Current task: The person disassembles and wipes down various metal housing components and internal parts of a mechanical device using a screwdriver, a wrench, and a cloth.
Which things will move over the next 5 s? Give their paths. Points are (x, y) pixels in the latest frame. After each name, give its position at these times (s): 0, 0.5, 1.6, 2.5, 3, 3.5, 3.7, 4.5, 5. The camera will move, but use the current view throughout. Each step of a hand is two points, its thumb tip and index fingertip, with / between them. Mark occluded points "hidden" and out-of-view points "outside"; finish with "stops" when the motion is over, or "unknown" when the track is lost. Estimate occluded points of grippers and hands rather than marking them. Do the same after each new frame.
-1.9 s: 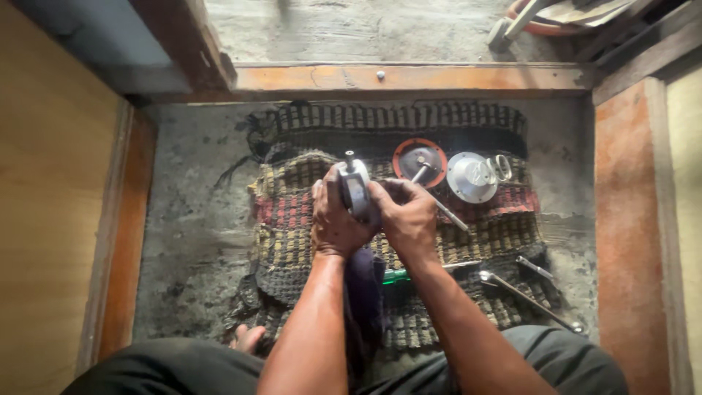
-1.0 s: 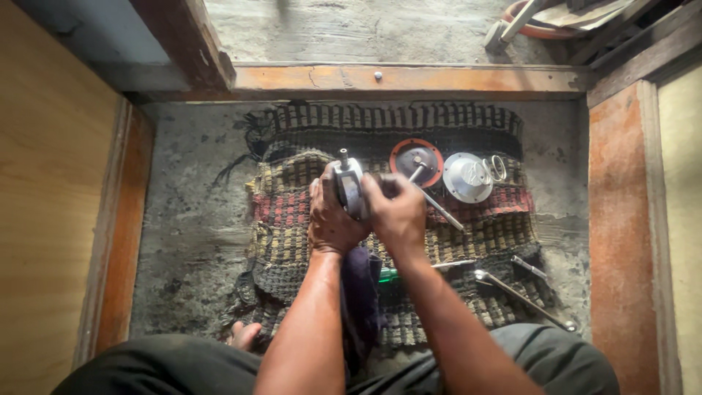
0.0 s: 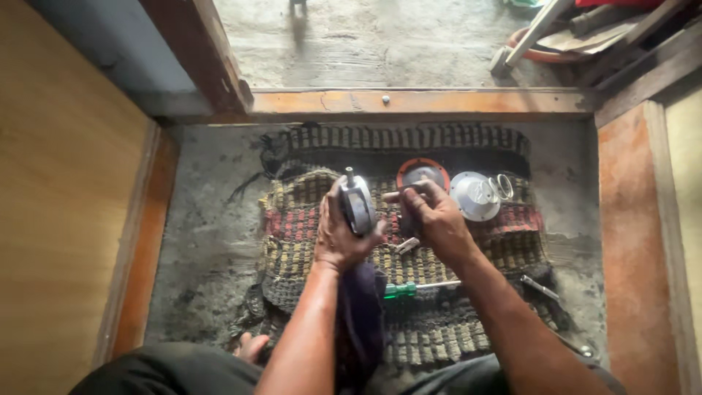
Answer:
round metal housing with nozzle: (356, 204) (357, 200) (389, 196) (359, 188) (360, 187) (382, 176) (366, 181) stops
dark red sandpaper piece: (408, 216) (381, 223) (412, 183) (388, 201) (390, 200) (391, 192) stops
left hand: (383, 223)/(343, 176) (348, 180)/(352, 175) (391, 180)/(380, 166) (332, 158)/(355, 164) (329, 162)/(353, 163) (394, 166)/(365, 154) (344, 152)/(355, 160) (334, 150)/(362, 161) (333, 152)/(357, 159)
right hand: (407, 191)/(393, 196) (381, 207)/(377, 207) (409, 175)/(403, 173) (378, 202)/(381, 195) (381, 199)/(385, 191) (410, 173)/(411, 171) (392, 186)/(393, 181) (385, 190)/(384, 190) (387, 187)/(387, 190)

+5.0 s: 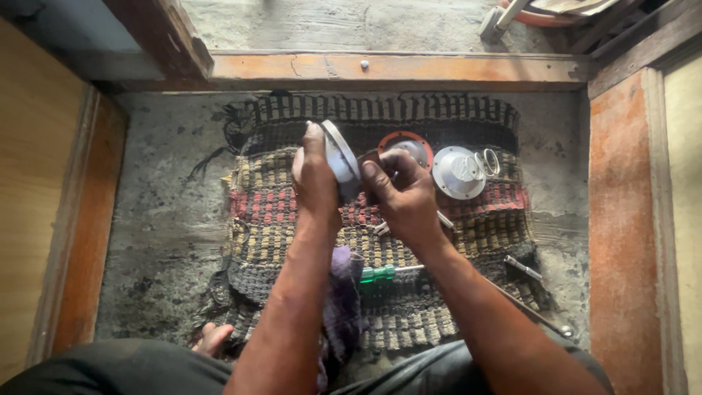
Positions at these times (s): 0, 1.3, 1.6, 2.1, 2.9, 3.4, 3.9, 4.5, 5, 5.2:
round metal housing with nozzle: (339, 160) (344, 159) (391, 166) (374, 155) (398, 173) (394, 165) (388, 166) (375, 173) (381, 182) (377, 185)
dark red sandpaper piece: (369, 171) (375, 173) hidden hidden hidden (425, 129) hidden hidden (435, 139) (448, 124)
left hand: (306, 126)/(335, 136) (317, 125)/(326, 135) (409, 167)/(376, 140) (383, 148)/(356, 128) (383, 154)/(378, 142) (389, 181)/(396, 148) (383, 198)/(392, 118) (390, 203)/(386, 130) (322, 163)/(387, 142) (302, 151)/(386, 143)
right hand: (366, 166)/(367, 170) (373, 162)/(372, 167) (414, 128)/(410, 146) (405, 137)/(404, 153) (446, 117)/(429, 130) (427, 134)/(432, 126) (416, 146)/(412, 137) (389, 176)/(385, 174) (438, 137)/(430, 126) (455, 135)/(450, 118)

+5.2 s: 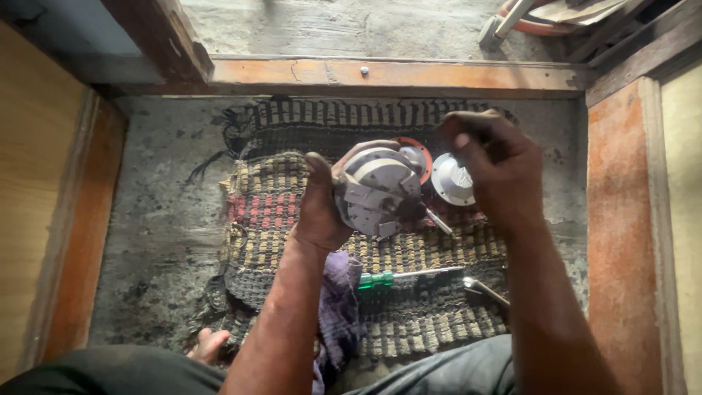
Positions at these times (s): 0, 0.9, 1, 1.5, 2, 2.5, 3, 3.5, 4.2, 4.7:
round metal housing with nozzle: (380, 191) (384, 206) (384, 216) (384, 210) (350, 161) (342, 161) (399, 208) (392, 198) stops
dark red sandpaper piece: (450, 132) (405, 167) (404, 168) (401, 172) (405, 215) (405, 215) hidden hidden hidden hidden
green-handled screwdriver: (394, 278) (394, 278) (394, 278) (394, 278) (394, 278) (449, 157) (538, 113) (516, 141) (505, 141) (505, 142)
left hand: (305, 156)/(389, 149) (349, 153)/(405, 168) (365, 160)/(401, 169) (357, 160)/(399, 174) (314, 132)/(351, 120) (311, 133)/(346, 125) (370, 175)/(412, 167) (354, 157)/(403, 150) (353, 154)/(410, 145) (351, 148)/(409, 146)
right hand: (457, 143)/(453, 126) (408, 170)/(404, 161) (401, 180)/(392, 168) (405, 175)/(400, 162) (429, 234)/(408, 205) (466, 178)/(455, 189) (515, 122)/(512, 115) (441, 149)/(465, 140) (438, 149)/(455, 142) (434, 147)/(453, 140)

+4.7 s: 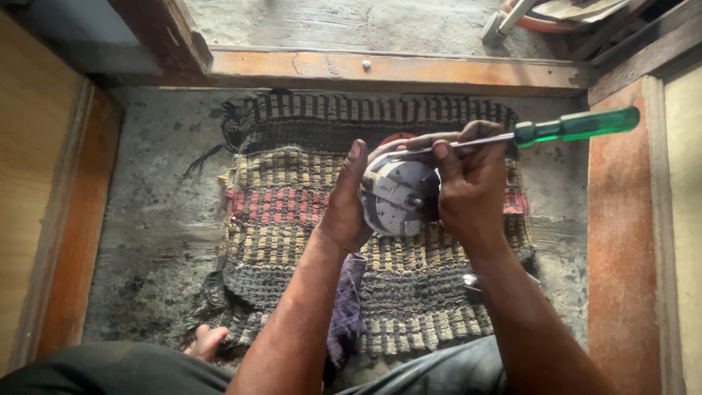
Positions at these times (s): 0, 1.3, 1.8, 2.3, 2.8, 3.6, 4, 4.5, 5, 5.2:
round metal housing with nozzle: (399, 194) (396, 206) (393, 206) (394, 203) (383, 196) (375, 193) (363, 195) (373, 195) stops
green-handled screwdriver: (520, 135) (525, 122) (525, 118) (503, 126) (505, 130) (514, 124) (502, 121) (549, 123) (510, 132) (514, 120)
left hand: (355, 142)/(413, 141) (354, 149)/(415, 167) (360, 159)/(411, 165) (368, 162)/(407, 170) (358, 162)/(394, 158) (329, 124)/(400, 147) (308, 119)/(386, 150) (321, 124)/(392, 152) (329, 126)/(395, 151) (323, 127)/(397, 156)
right hand: (439, 142)/(458, 135) (437, 152)/(458, 133) (447, 149)/(466, 133) (422, 153)/(444, 141) (419, 157)/(444, 147) (428, 160)/(449, 146) (427, 165)/(443, 146) (449, 150)/(474, 131) (424, 163)/(445, 146) (428, 159)/(451, 144)

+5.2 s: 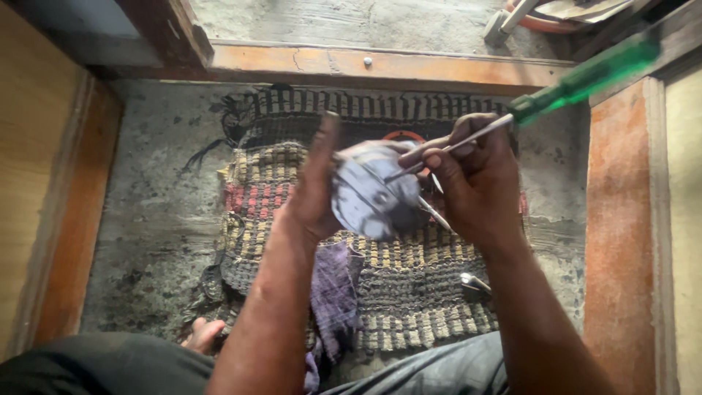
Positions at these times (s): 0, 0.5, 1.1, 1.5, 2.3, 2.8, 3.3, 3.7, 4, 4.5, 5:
round metal housing with nozzle: (375, 191) (363, 150) (354, 153) (341, 146) (338, 148) (338, 146) (335, 161) (351, 194) (339, 200) (347, 198) (345, 204)
dark red sandpaper piece: (406, 211) (406, 211) (406, 211) (406, 211) (406, 211) (406, 211) (406, 211) (405, 201) (351, 220) (344, 210) (340, 185)
green-handled screwdriver: (518, 113) (540, 139) (479, 190) (466, 200) (463, 198) (496, 140) (406, 310) stops
left hand: (325, 119)/(399, 151) (274, 122)/(360, 112) (296, 151)/(331, 114) (292, 156)/(313, 107) (278, 154)/(315, 114) (252, 134)/(282, 131) (316, 113)/(323, 135) (341, 143)/(352, 162) (309, 142)/(340, 167) (321, 147)/(348, 167) (330, 154)/(350, 171)
right hand: (430, 154)/(453, 139) (441, 151)/(466, 138) (394, 171)/(411, 163) (395, 166)/(408, 160) (386, 168)/(400, 163) (417, 153)/(429, 148) (425, 243)/(424, 229) (414, 211)/(410, 201) (360, 204)/(361, 196) (348, 208)/(351, 195) (343, 182)/(345, 173)

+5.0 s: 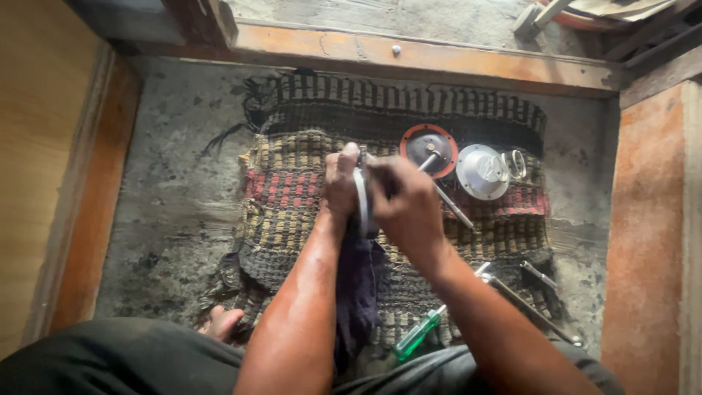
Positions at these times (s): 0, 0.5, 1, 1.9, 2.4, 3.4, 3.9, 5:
round metal housing with nozzle: (362, 197) (365, 200) (358, 191) (359, 175) (368, 171) (391, 194) (333, 157) (313, 151)
dark red sandpaper piece: (382, 184) (380, 181) (375, 210) (383, 210) (393, 202) (427, 174) (383, 213) hidden
purple cloth: (356, 291) (356, 291) (356, 291) (356, 291) (356, 291) (356, 291) (356, 291) (372, 210)
left hand: (350, 146)/(369, 164) (352, 144)/(368, 164) (337, 141)/(367, 160) (324, 123)/(362, 140) (324, 110)/(364, 132) (362, 111)/(384, 159) (259, 108)/(319, 117) (235, 108)/(303, 104)
right hand: (369, 177)/(371, 167) (365, 176)/(368, 171) (364, 207)/(372, 204) (385, 200)/(384, 181) (389, 189)/(391, 179) (407, 168)/(411, 159) (367, 296)/(386, 257) (393, 228)/(383, 214)

